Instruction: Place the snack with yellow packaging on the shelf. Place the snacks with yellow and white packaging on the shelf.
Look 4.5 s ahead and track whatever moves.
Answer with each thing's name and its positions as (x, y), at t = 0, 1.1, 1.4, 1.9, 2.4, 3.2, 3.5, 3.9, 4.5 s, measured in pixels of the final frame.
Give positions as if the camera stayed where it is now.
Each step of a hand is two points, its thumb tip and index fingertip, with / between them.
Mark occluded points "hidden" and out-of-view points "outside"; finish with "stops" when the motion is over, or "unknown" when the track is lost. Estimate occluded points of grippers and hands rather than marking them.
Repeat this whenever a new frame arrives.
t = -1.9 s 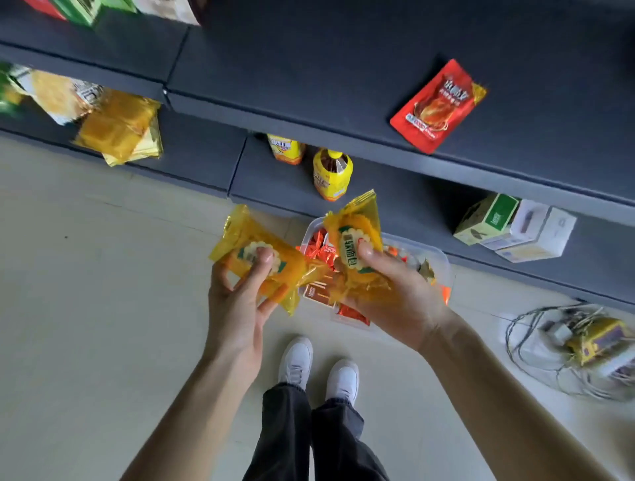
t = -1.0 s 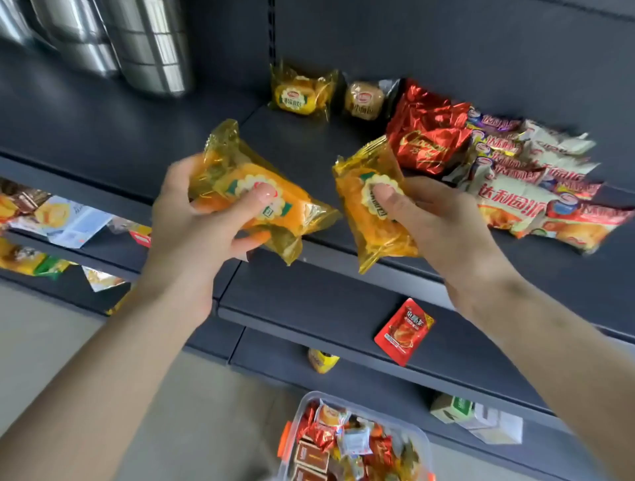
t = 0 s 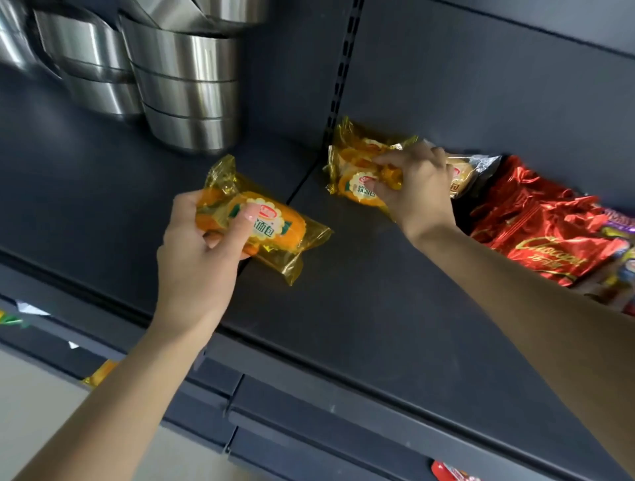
yellow wrapped bread pack: (260, 220) (360, 193) (359, 192) (356, 205) stops
left hand: (250, 199)/(225, 190) (342, 189)/(327, 187) (340, 189)/(318, 168) (329, 200)/(279, 177) outside outside outside outside outside
right hand: (370, 178)/(375, 153) (379, 211)/(407, 192) (377, 209)/(410, 186) (397, 252)/(443, 215) outside outside outside outside outside

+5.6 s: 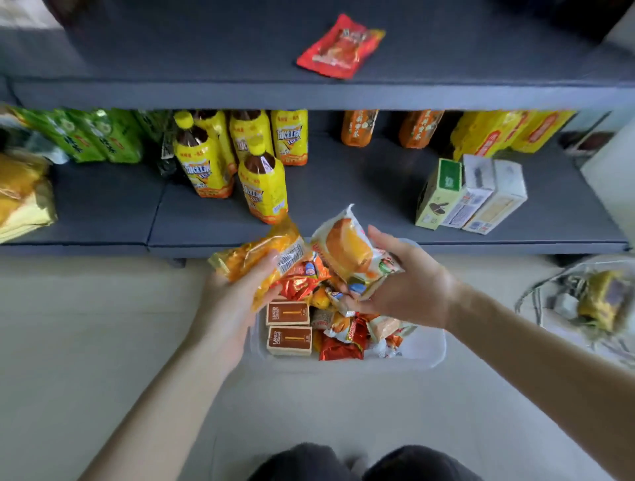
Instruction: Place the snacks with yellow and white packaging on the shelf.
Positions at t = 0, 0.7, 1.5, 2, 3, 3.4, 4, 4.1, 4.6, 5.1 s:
yellow wrapped bread pack: (262, 258) hidden hidden hidden hidden hidden hidden hidden hidden outside
yellow and white pie packet: (352, 253) hidden hidden outside outside stops

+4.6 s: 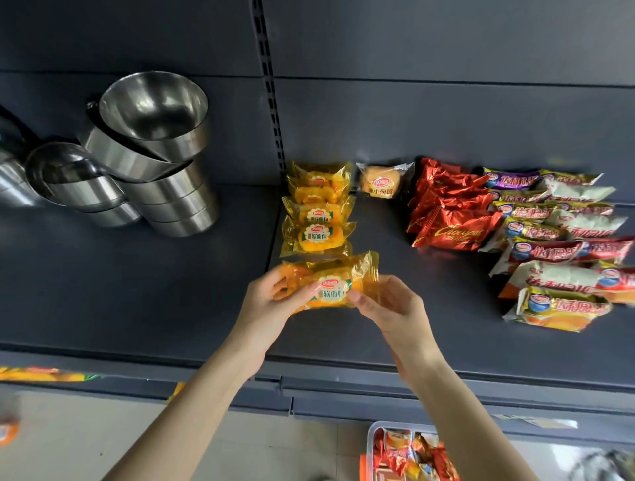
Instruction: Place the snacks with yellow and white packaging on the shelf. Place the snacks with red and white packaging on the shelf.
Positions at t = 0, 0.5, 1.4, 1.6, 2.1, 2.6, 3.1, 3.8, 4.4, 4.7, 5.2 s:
yellow wrapped bread pack: (330, 285) (321, 239) (314, 237) (315, 244) (318, 239) (318, 241) (321, 245) stops
left hand: (320, 285)/(316, 272) (311, 241)/(293, 223) (311, 242)/(283, 198) (310, 257)/(283, 209) (315, 242)/(287, 206) (320, 245)/(286, 206) (305, 262)/(266, 230) outside/(465, 437) outside outside outside/(372, 476)
right hand: (349, 296)/(354, 283) (324, 231)/(341, 234) (317, 246)/(352, 212) (324, 257)/(350, 221) (321, 248)/(349, 233) (319, 246)/(348, 228) (341, 278)/(370, 246) outside/(548, 445) outside outside outside/(466, 466)

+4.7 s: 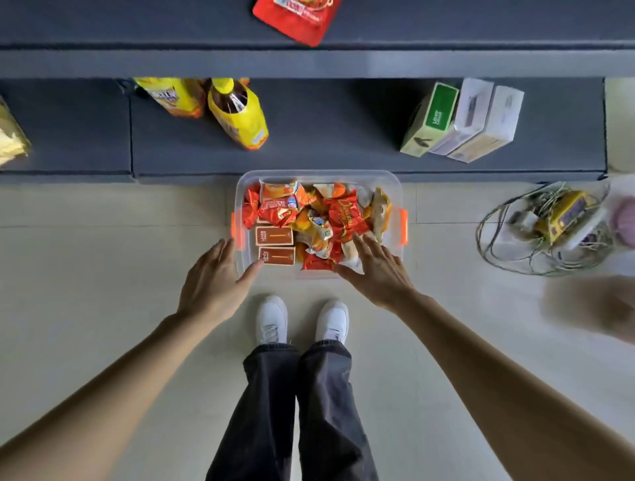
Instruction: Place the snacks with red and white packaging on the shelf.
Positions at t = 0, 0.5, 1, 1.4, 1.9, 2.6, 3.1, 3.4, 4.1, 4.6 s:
red Chocopai packet: (345, 215) (345, 215) (339, 209) (280, 233) (218, 238) (198, 253) hidden hidden hidden hidden
red and white pie packet: (279, 194) (279, 194) (279, 194) (279, 194) (279, 194) (324, 231) hidden hidden hidden hidden
left hand: (259, 257)/(229, 230) (263, 243)/(238, 227) (256, 230)/(238, 226) (278, 229)/(276, 223) (210, 236)/(208, 235) (205, 236)/(205, 238) unknown
right hand: (335, 262)/(354, 227) (343, 229)/(363, 209) (340, 212)/(350, 213) (283, 240)/(286, 232) (276, 189)/(287, 203) (333, 208)/(314, 216) unknown

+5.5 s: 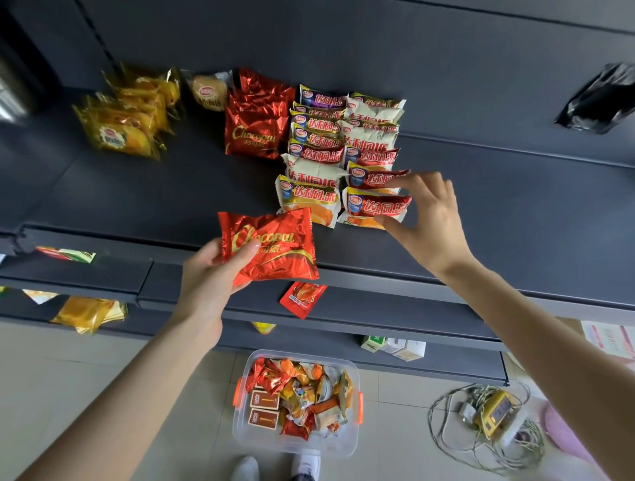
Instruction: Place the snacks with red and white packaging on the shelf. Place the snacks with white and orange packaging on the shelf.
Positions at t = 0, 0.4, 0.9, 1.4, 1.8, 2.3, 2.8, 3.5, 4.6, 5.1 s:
red Chocopai packet: (268, 246) (254, 238) (198, 207) (235, 145) (241, 143) (247, 145) stops
white and orange pie packet: (327, 416) (327, 416) (327, 416) (327, 416) (327, 416) (327, 416) (327, 416) hidden (321, 416) (304, 419)
left hand: (254, 239)/(251, 238) (237, 234)/(235, 230) (179, 205)/(177, 192) (183, 215)/(178, 189) (184, 215)/(177, 189) (182, 214)/(176, 189) (178, 224)/(170, 190) (221, 445)/(205, 405) (259, 406)/(239, 387) (267, 424)/(261, 399)
right hand: (378, 219)/(389, 185) (305, 228)/(308, 193) (188, 206)/(199, 188) (227, 144)/(237, 118) (242, 138)/(251, 117) (257, 138)/(267, 116) (211, 198)/(223, 159) (283, 422)/(302, 372) (323, 421)/(317, 403) (298, 417)/(302, 400)

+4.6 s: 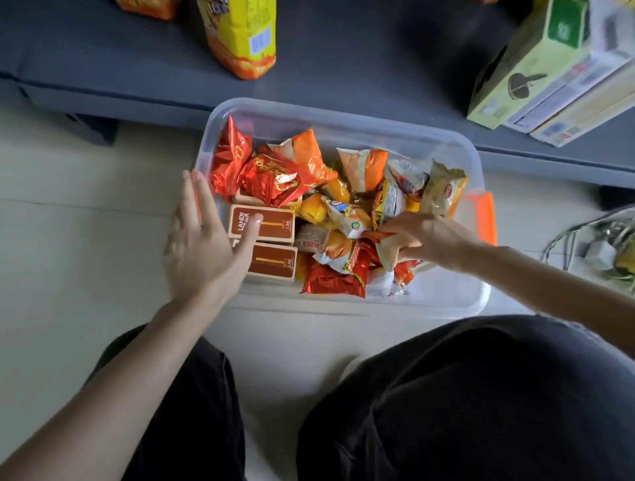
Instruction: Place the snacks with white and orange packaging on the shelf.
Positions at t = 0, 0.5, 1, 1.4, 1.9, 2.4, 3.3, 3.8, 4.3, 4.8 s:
white and orange pie packet: (392, 248) (373, 238) (311, 265) (234, 236) (236, 234) (252, 223) hidden hidden hidden hidden
yellow and white pie packet: (388, 202) (381, 210) (373, 217) (368, 222) (355, 223) (351, 233) hidden hidden hidden hidden
left hand: (255, 213)/(194, 170) (286, 231)/(260, 180) (305, 243)/(303, 236) (219, 209)/(231, 209) (221, 207)/(233, 212) (238, 192)/(241, 197) unknown
right hand: (398, 257)/(380, 227) (366, 226)/(358, 206) (350, 193)/(344, 215) (338, 225)/(338, 194) (342, 238)/(340, 202) (352, 252)/(342, 214) unknown

